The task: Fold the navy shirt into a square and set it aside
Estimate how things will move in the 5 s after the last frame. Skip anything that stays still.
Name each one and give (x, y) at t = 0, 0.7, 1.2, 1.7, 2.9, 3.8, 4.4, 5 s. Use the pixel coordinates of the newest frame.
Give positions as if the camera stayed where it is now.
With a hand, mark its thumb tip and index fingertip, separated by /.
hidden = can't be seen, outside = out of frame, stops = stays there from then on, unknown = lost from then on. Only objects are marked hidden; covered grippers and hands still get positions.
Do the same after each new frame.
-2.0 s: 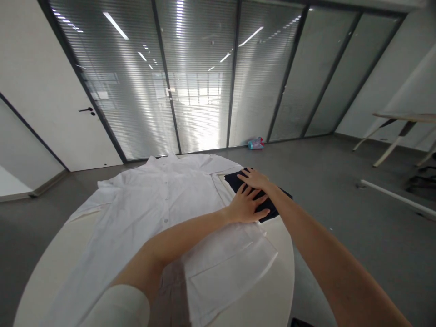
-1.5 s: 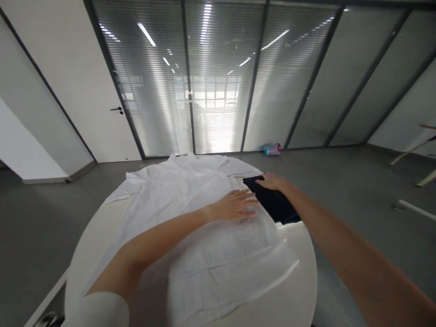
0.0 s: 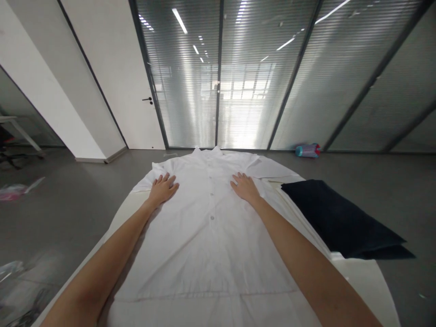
left hand: (177, 185)/(175, 177) (177, 185)/(175, 178) (178, 184)/(176, 172) (178, 185)/(172, 175) (201, 199)/(201, 186) (201, 199)/(200, 187) (200, 222)/(200, 205) (130, 301)/(146, 293)
right hand: (232, 182)/(233, 176) (232, 182)/(233, 177) (239, 176)/(247, 169) (235, 177)/(242, 169) (219, 184)/(227, 177) (223, 190)/(227, 182) (260, 245)/(255, 223) (304, 300)/(287, 278)

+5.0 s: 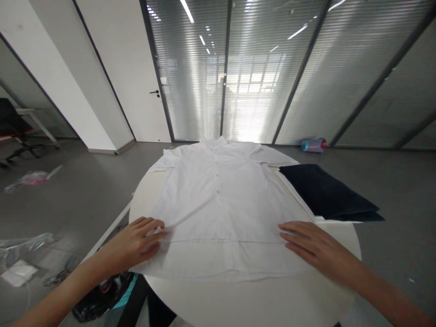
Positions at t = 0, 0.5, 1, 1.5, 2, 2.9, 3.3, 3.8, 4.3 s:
left hand: (157, 241)/(168, 237) (147, 237)/(159, 232) (138, 234)/(147, 227) (134, 245)/(145, 240) (163, 240)/(168, 233) (216, 238)/(212, 241) (219, 248)/(219, 247) (138, 241)/(143, 224) (144, 238)/(146, 225)
right hand: (289, 246)/(278, 235) (301, 244)/(292, 239) (304, 235)/(301, 224) (308, 246)/(299, 240) (277, 243)/(271, 240) (226, 235)/(228, 241) (224, 243)/(222, 246) (289, 242)/(279, 224) (300, 233)/(295, 224)

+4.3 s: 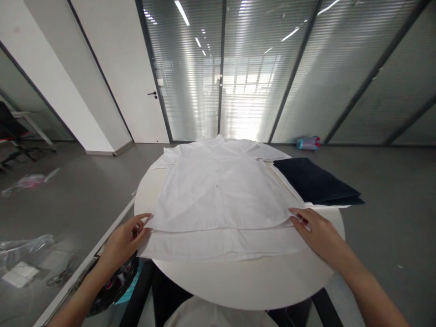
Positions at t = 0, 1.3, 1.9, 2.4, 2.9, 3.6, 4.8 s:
left hand: (149, 227)/(150, 216) (204, 180)/(202, 178) (195, 171)/(197, 171) (194, 160)/(193, 156) (192, 159)/(192, 157) (193, 159)/(189, 166) (192, 162)/(193, 164)
right hand: (291, 217)/(287, 210) (243, 181)/(242, 181) (238, 181)/(235, 179) (238, 180)/(235, 180) (237, 181)/(238, 181) (235, 177)/(243, 189) unknown

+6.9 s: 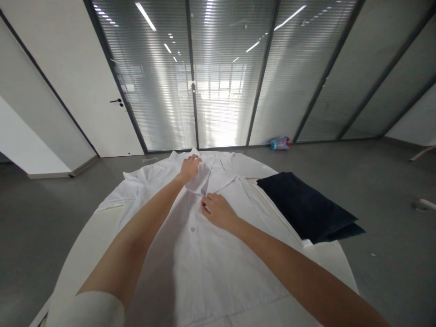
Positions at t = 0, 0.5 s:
left hand: (195, 165)/(202, 162) (212, 164)/(214, 166)

